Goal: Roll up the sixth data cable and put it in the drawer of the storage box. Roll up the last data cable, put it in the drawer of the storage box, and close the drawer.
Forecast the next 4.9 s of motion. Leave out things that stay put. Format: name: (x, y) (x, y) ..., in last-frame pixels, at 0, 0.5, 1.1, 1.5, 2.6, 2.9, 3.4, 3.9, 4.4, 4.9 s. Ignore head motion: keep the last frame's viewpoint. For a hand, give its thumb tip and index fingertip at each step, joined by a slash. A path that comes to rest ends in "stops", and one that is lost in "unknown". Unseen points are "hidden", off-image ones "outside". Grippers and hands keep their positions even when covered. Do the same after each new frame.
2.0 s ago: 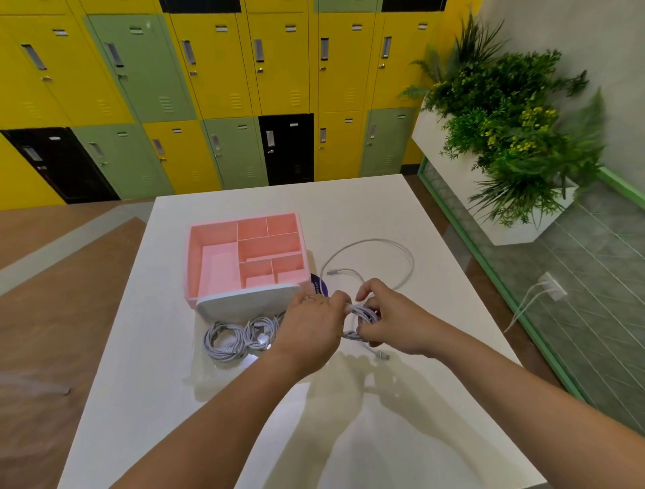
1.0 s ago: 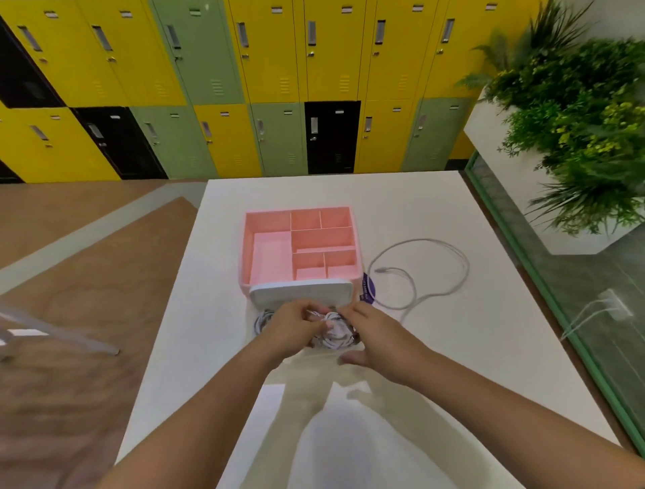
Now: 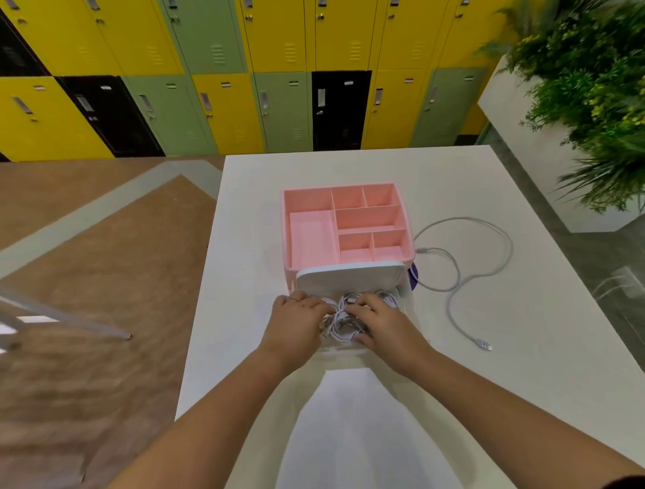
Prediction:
left hand: (319, 321)/(338, 306) (311, 346)/(319, 336) (321, 326)/(327, 319) (322, 332)/(321, 330) (322, 323)/(319, 325) (324, 322)/(322, 316) (329, 326)/(327, 322) (406, 313)/(403, 315) (474, 322)/(457, 301) (447, 316)/(450, 301)
right hand: (351, 337)/(343, 303) (352, 337)/(341, 324) (352, 331)/(346, 326) (366, 349)/(358, 343) (356, 343)/(345, 334) (353, 323)/(354, 323) (365, 328)/(360, 329) (470, 311)/(466, 314) (489, 306)/(475, 279) (483, 300)/(483, 302)

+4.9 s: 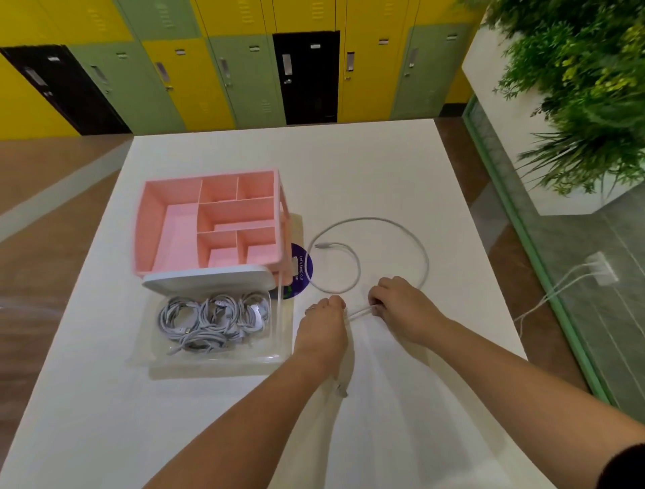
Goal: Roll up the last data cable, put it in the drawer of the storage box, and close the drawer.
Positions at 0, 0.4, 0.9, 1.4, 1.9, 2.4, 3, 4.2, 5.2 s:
white data cable: (365, 270) (361, 263) (349, 263) (333, 294) (343, 329) (357, 318) (353, 301) (336, 298) (315, 235)
left hand: (331, 321)/(340, 303) (349, 291)/(348, 304) (344, 275)/(367, 298) (323, 288)/(337, 259) (317, 315)/(324, 319) (314, 290)/(331, 292) (300, 267)/(326, 285) (328, 313)/(333, 308) (302, 241)/(324, 216)
right hand: (373, 303)/(375, 305) (381, 275)/(381, 281) (381, 281)/(378, 295) (322, 353)/(315, 326) (356, 299)/(360, 307) (388, 282)/(384, 280) (382, 252)/(377, 258) (332, 288)/(356, 292) (314, 282)/(325, 318)

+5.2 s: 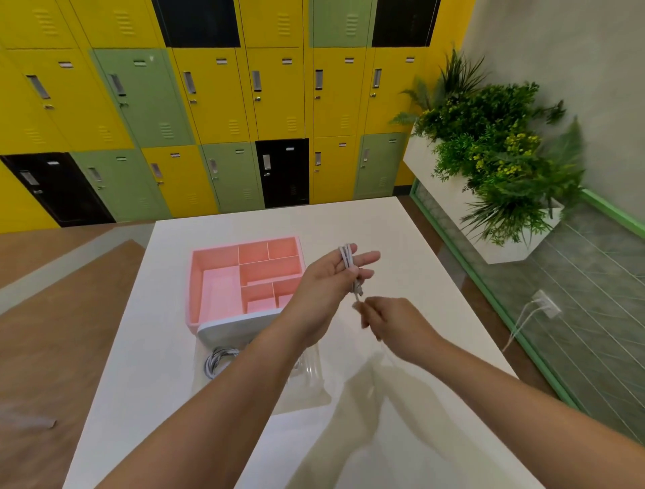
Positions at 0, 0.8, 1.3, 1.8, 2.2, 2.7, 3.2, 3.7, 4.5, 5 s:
white data cable: (351, 270) (353, 272) (359, 255) (363, 231) (353, 205) (357, 228) (351, 231) (352, 239) (361, 223) (354, 238)
left hand: (353, 268)/(367, 250) (365, 284)/(354, 281) (358, 254)/(368, 262) (364, 231)/(387, 229) (364, 215)/(377, 193) (369, 239)/(360, 241) (349, 231)/(352, 249) (350, 227)/(364, 244) (347, 205)/(358, 235) (343, 210)/(351, 236)
right hand: (356, 301)/(366, 328) (370, 275)/(377, 278) (373, 232)/(367, 236) (375, 229)/(374, 247) (348, 257)/(341, 241) (374, 232)/(381, 228) (370, 227)/(352, 201) (365, 218)/(361, 216) (353, 226)/(346, 225) (348, 237)/(352, 209)

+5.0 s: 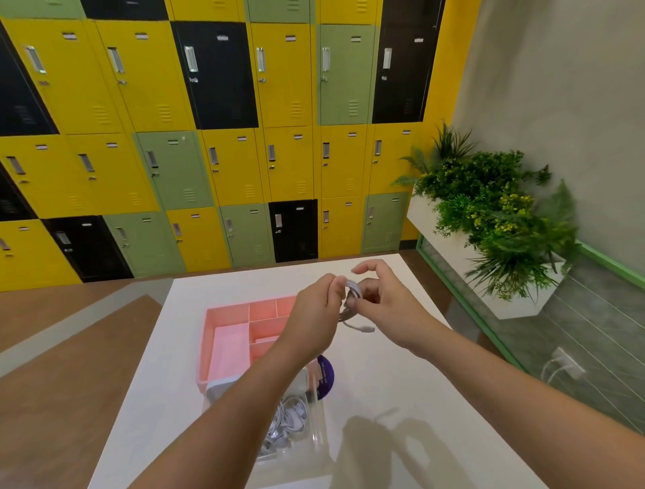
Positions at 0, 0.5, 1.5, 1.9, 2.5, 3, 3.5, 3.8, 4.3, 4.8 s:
white data cable: (351, 300) (358, 295) (351, 297) (347, 308) (348, 314) (338, 315) (352, 315) (351, 322) (351, 323) (355, 315)
left hand: (341, 275)/(348, 299) (348, 273)/(350, 279) (346, 282)/(350, 288) (344, 289)/(348, 297) (338, 293)/(345, 315) (333, 288)/(336, 312) (352, 288)/(353, 310) (354, 302)/(351, 314) (360, 291)/(349, 319) (349, 281)/(353, 308)
right hand: (346, 300)/(349, 274) (354, 292)/(361, 272) (357, 294)/(355, 303) (351, 296)/(352, 310) (363, 289)/(360, 300) (385, 266)/(381, 273) (355, 311)/(353, 296) (359, 305)/(357, 310) (364, 291)/(360, 288) (354, 315)/(348, 289)

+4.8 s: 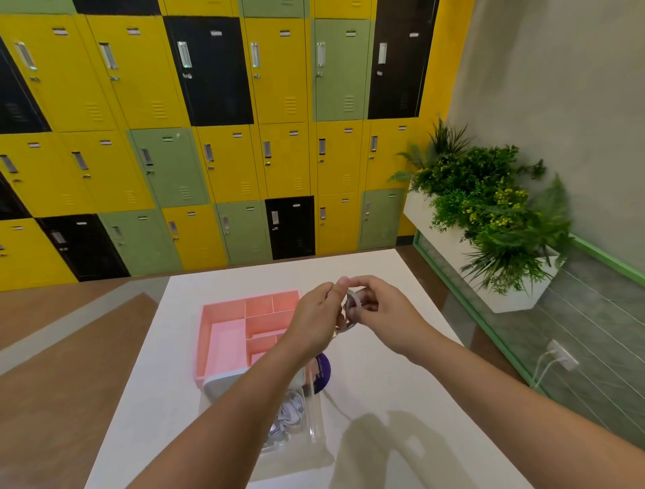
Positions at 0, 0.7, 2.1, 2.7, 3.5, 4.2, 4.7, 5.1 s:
white data cable: (350, 309) (349, 313) (346, 319) (348, 306) (356, 324) (349, 317) (352, 329) (360, 335)
left hand: (343, 275)/(348, 302) (348, 289)/(348, 297) (351, 310)/(349, 308) (339, 275)/(347, 294) (352, 309)/(354, 307) (342, 295)/(341, 312) (350, 306)/(347, 313) (355, 316)/(353, 309)
right hand: (348, 308)/(343, 283) (353, 299)/(356, 268) (359, 294)/(360, 307) (358, 290)/(351, 291) (351, 310)/(354, 282) (347, 313)/(347, 271) (357, 314)/(359, 297) (365, 319)/(351, 307)

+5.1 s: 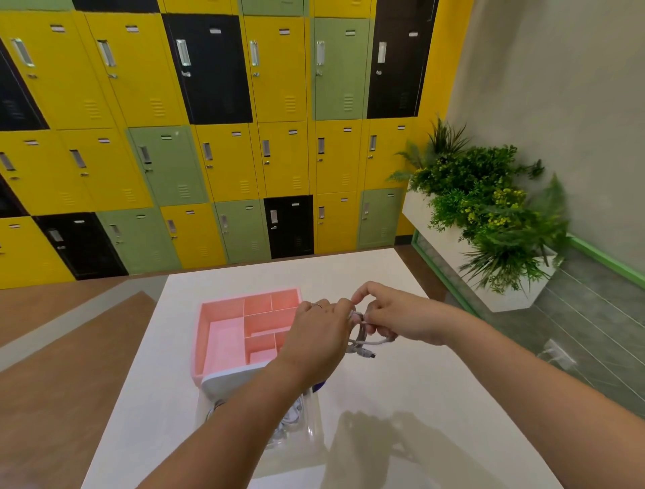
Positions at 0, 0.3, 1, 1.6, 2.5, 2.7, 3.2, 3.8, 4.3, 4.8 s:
white data cable: (359, 333) (340, 330) (347, 303) (343, 306) (350, 305) (347, 317) (357, 307) (355, 304) (345, 342) (321, 364)
left hand: (354, 314)/(352, 307) (338, 306)/(338, 309) (333, 283)/(342, 293) (339, 294)/(342, 296) (340, 295)/(348, 316) (338, 299)/(335, 322) (342, 295)/(357, 317) (339, 298)/(351, 303) (348, 304)/(355, 332) (321, 334)/(322, 357)
right hand: (363, 317)/(350, 305) (370, 313)/(367, 314) (362, 287)/(352, 301) (351, 305)/(355, 282) (361, 309)/(367, 294) (368, 304)/(365, 295) (377, 310)/(375, 310) (362, 309)/(366, 302) (353, 326)/(338, 315) (323, 354)/(318, 345)

